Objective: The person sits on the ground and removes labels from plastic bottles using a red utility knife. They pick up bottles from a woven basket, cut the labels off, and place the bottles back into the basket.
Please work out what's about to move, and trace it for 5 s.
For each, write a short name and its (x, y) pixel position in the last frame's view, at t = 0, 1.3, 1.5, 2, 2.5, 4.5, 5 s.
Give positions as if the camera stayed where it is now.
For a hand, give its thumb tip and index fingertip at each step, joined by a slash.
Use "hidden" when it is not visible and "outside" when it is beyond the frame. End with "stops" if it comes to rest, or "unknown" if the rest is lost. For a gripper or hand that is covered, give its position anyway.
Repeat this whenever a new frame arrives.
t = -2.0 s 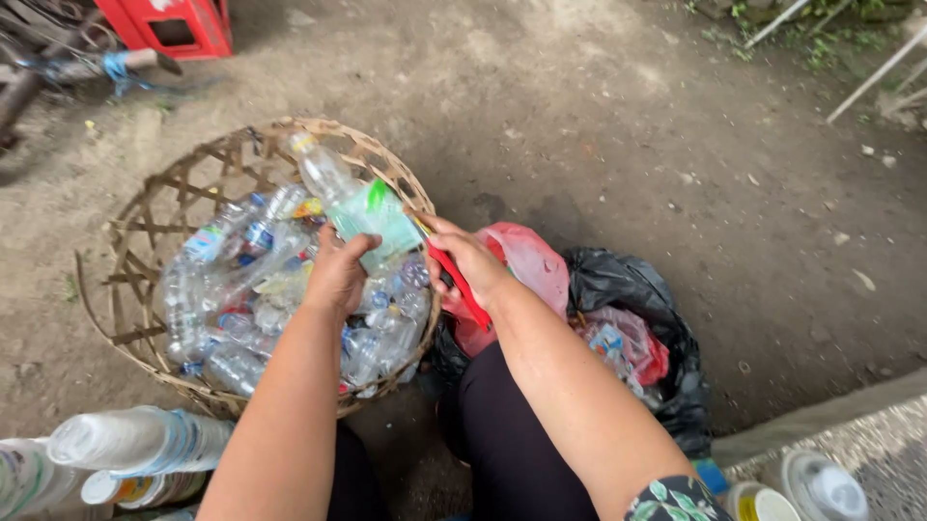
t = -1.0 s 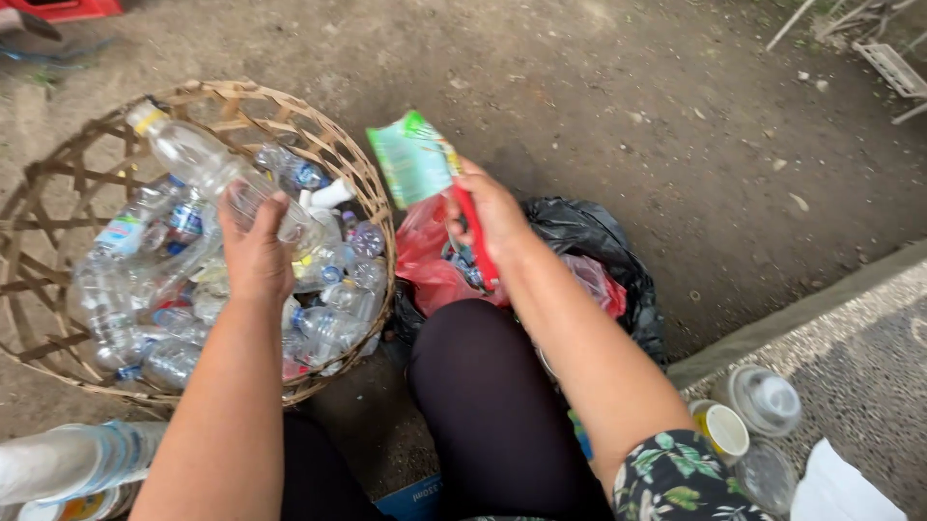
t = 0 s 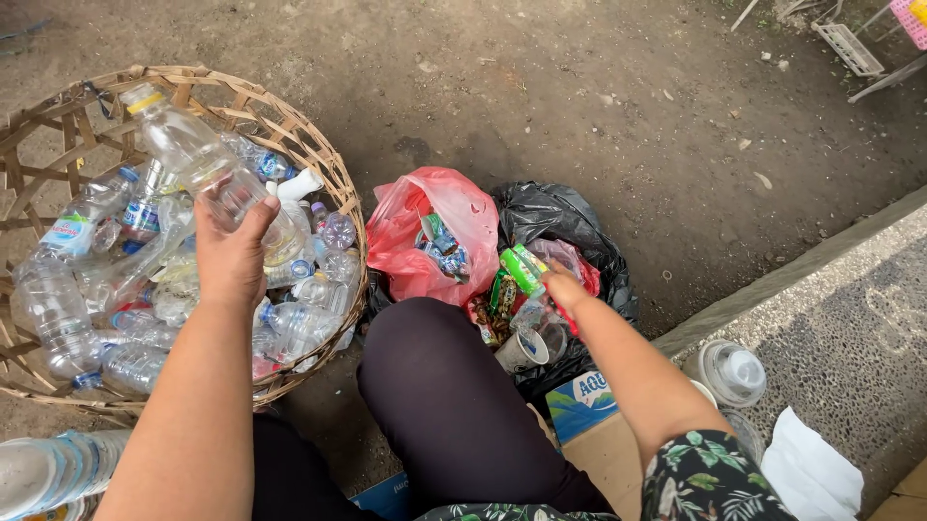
red utility knife: (562, 308) (489, 230) (510, 246) (492, 260) (414, 241) (330, 149) (407, 154)
clear bottle with yellow neck ring: (214, 168) (315, 310) stops
left hand: (273, 197)/(224, 180) (284, 252)/(219, 249) (282, 290)/(222, 286) (294, 278)/(248, 262) (258, 281)/(218, 269) (331, 298)/(283, 241) (257, 277)/(230, 266)
right hand: (540, 275)/(548, 258) (462, 202)/(464, 176) (483, 214)/(485, 189) (463, 230)/(461, 205) (378, 207)/(370, 182) (297, 182)/(288, 73) (361, 107)/(401, 91)

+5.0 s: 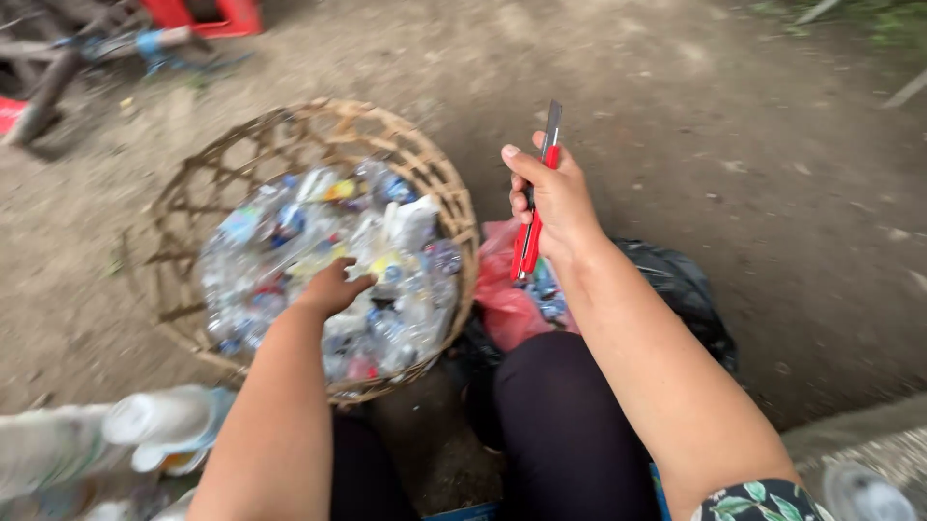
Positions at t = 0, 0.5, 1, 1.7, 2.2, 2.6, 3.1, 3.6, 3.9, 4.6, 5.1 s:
red utility knife: (537, 195) (473, 253) (456, 272) (498, 266) (498, 279) (500, 264) (507, 260) (493, 253) (493, 254) (567, 244) (576, 314)
clear Aqua water bottle: (301, 204) (301, 204) (301, 204) (320, 212) (343, 208) (354, 193) (387, 270) (400, 280) (403, 294) (412, 277) (404, 267)
small blue bottle cap: (274, 237) (274, 237) (274, 237) (256, 237) (341, 215) (429, 194) (473, 244) (455, 248) (452, 254) (527, 230) hidden
blue Aqua label: (290, 220) (290, 220) (290, 220) (278, 226) (300, 217) (380, 194) (425, 257) (413, 273) (413, 287) (421, 267) (409, 246)
left hand: (371, 280)/(349, 266) (293, 291)/(291, 285) (297, 270)/(287, 262) (331, 226)/(310, 198) (351, 236)/(335, 202) (312, 187)/(301, 214) (350, 250)/(324, 274) (406, 309)/(385, 264) (406, 327)/(388, 282) (418, 306)/(393, 274) (394, 263)/(382, 261)
right hand: (509, 150)/(542, 137) (436, 223)/(456, 208) (419, 248)/(429, 228) (479, 276)/(470, 256) (471, 259)/(466, 240) (474, 239)/(470, 235) (472, 228)/(481, 235) (458, 231)/(469, 242) (458, 247)/(462, 240) (532, 239)/(531, 221) (542, 279)/(551, 271)

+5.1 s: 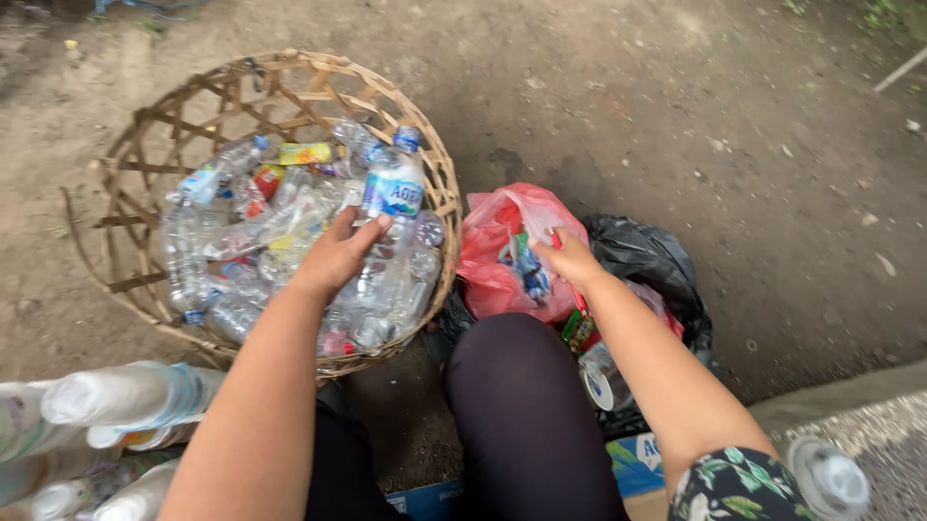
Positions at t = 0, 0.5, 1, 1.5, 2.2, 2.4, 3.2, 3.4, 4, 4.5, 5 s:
red utility knife: (571, 278) (431, 239) (436, 247) (437, 246) (438, 247) (440, 250) (445, 271) (443, 267) (445, 267) (456, 250) (459, 245)
clear Aqua water bottle: (388, 220) (385, 180) (384, 186) (384, 185) (378, 184) (377, 184) (358, 188) (368, 200) (378, 212) (380, 202) (383, 202)
blue Aqua label: (394, 197) (382, 163) (378, 176) (380, 177) (373, 172) (371, 174) (346, 163) (356, 167) (369, 176) (382, 170) (384, 172)
left hand: (376, 218)/(363, 218) (386, 186)/(373, 178) (393, 190)/(370, 170) (389, 189)/(369, 169) (387, 190)/(361, 164) (385, 190)/(358, 165) (347, 166)/(336, 166) (348, 169)/(347, 177) (369, 178)/(362, 186) (361, 178)/(359, 181) (408, 205)/(377, 174)
right hand: (535, 241)/(544, 233) (419, 181)/(412, 157) (420, 190)/(410, 162) (420, 191)/(408, 163) (420, 193)/(407, 163) (419, 198)/(406, 165) (409, 219)/(401, 182) (404, 228)/(402, 185) (411, 214)/(402, 175) (433, 193)/(428, 156) (440, 198)/(431, 174)

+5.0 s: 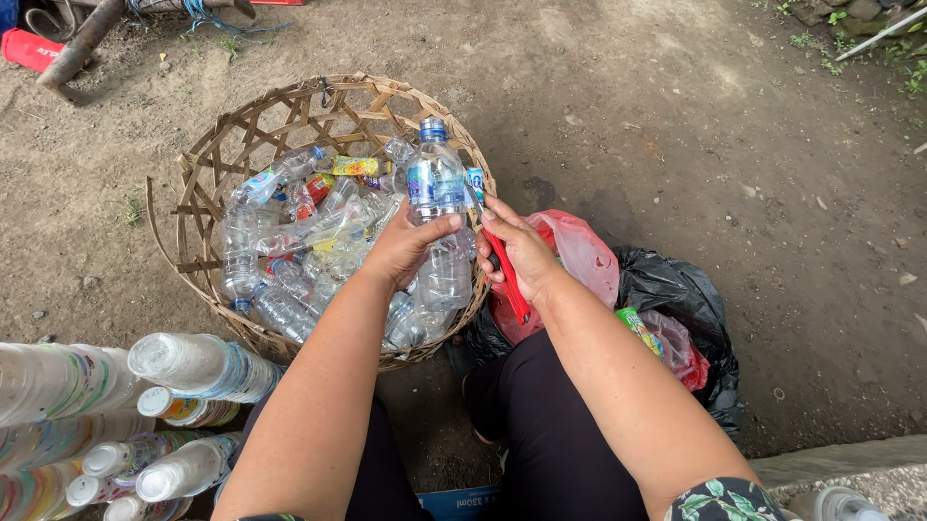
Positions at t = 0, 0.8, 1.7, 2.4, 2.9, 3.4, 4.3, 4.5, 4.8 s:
red utility knife: (501, 260) (533, 253) (598, 333) (623, 309) (494, 269) (503, 266) (526, 268) (527, 272) (500, 278)
clear Aqua water bottle: (439, 214) (443, 218) (436, 223) (358, 207) (314, 291) (303, 298) (312, 331) stops
blue Aqua label: (443, 187) (480, 192) (561, 302) (559, 309) hidden hidden hidden hidden hidden
clear bottle with light blue neck: (278, 175) (278, 175) (278, 175) (278, 175) (278, 175) (278, 175) (261, 174) (268, 176) (284, 157)
light blue and red label: (261, 185) (261, 185) (261, 185) (261, 185) (261, 185) (261, 185) (242, 182) (243, 187) (276, 183)
left hand: (463, 218)/(434, 189) (469, 251)/(432, 184) (457, 246)/(416, 204) (394, 219)/(337, 191) (337, 275)/(278, 271) (321, 276)/(255, 277) (267, 219)/(266, 213) (262, 214)/(261, 197) (272, 210)/(270, 184)
right hand: (489, 215)/(481, 194) (526, 206)/(522, 192) (576, 304)/(571, 294) (599, 268)/(592, 254) (493, 208)/(471, 205) (492, 221)/(473, 215) (527, 255)/(497, 253) (527, 259)/(496, 261) (497, 257)/(469, 251)

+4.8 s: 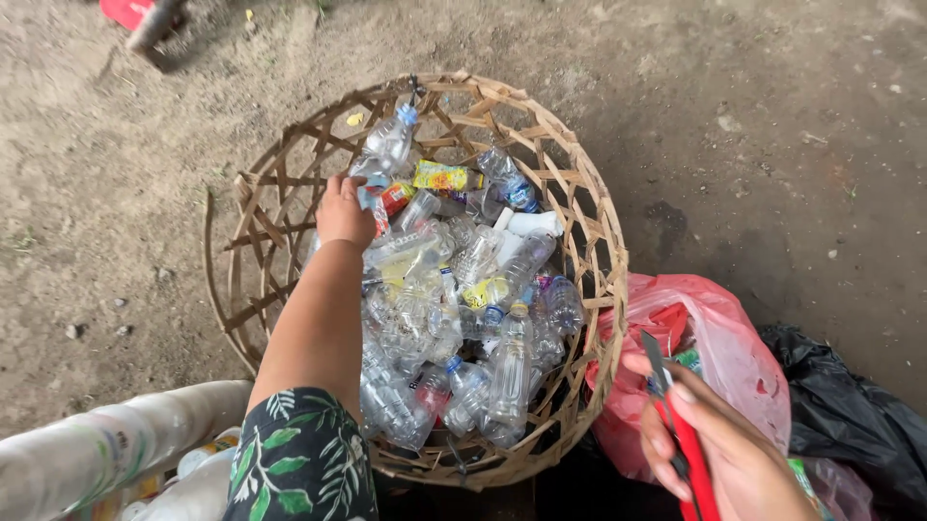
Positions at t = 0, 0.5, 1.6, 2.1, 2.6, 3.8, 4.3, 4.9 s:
red utility knife: (681, 434) (659, 445) (623, 511) (627, 506) (633, 514) (638, 499) stops
clear bottle with light blue neck: (382, 156) (571, 303) (532, 403) (525, 382) (466, 365) (517, 384) (521, 363) (524, 374)
light blue and red label: (369, 191) (576, 358) (560, 491) (557, 462) (521, 415) (549, 432) (547, 413) (551, 430)
left hand: (362, 215)/(362, 183) (523, 328)/(511, 276) (573, 364)/(510, 310) (556, 331)/(504, 296) (477, 299)/(457, 282) (514, 306)/(524, 320) (531, 305)/(499, 294) (541, 316)/(510, 299)
right hand: (682, 398)/(628, 364) (668, 389)/(638, 353) (597, 452)/(578, 386) (598, 442)/(582, 380) (599, 458)/(582, 390) (611, 444)/(589, 389) (593, 451)/(578, 388) (612, 422)/(595, 375)

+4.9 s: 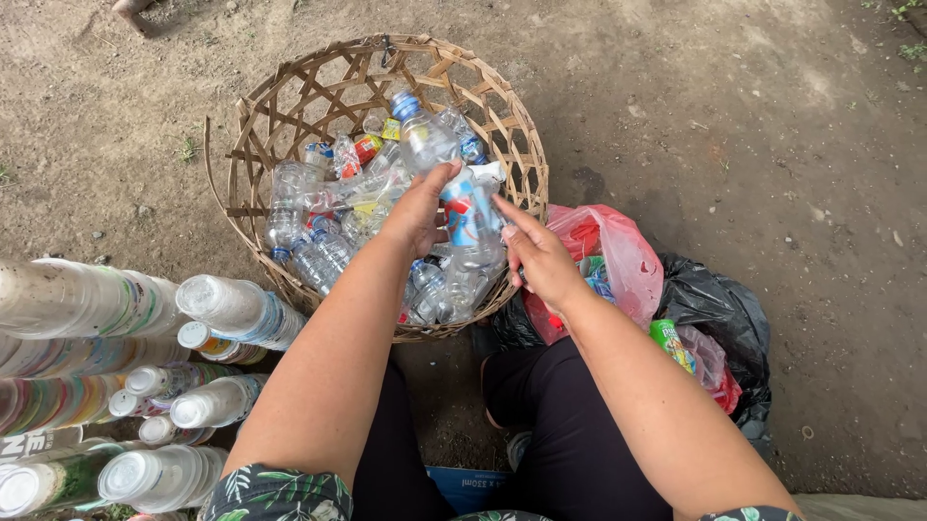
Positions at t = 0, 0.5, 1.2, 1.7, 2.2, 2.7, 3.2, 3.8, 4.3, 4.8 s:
red utility knife: (530, 284) (526, 284) (530, 285) (526, 290) (530, 284) (531, 284) (532, 285) (566, 268) (665, 275) (757, 382)
clear bottle with light blue neck: (446, 179) (452, 174) (458, 176) (448, 174) (449, 175) (457, 178) (458, 181) (447, 173) (439, 182) (419, 176)
light blue and red label: (463, 211) (467, 219) (476, 220) (471, 214) (471, 215) (477, 219) (485, 227) (510, 195) (579, 200) (687, 298)
left hand: (461, 156)/(443, 171) (471, 167)/(452, 168) (482, 167)/(461, 171) (471, 154)/(451, 165) (469, 157)/(448, 168) (479, 166)/(460, 173) (492, 174)/(464, 177) (460, 170)/(455, 160) (439, 176)/(457, 161) (426, 187)/(446, 174)
right hand: (510, 227)/(499, 197) (496, 236)/(490, 195) (514, 222)/(505, 191) (496, 236)/(497, 194) (510, 227)/(498, 194) (507, 228)/(501, 191) (515, 225)/(506, 194) (560, 203)/(554, 176) (659, 213)/(653, 189) (755, 316)/(747, 292)

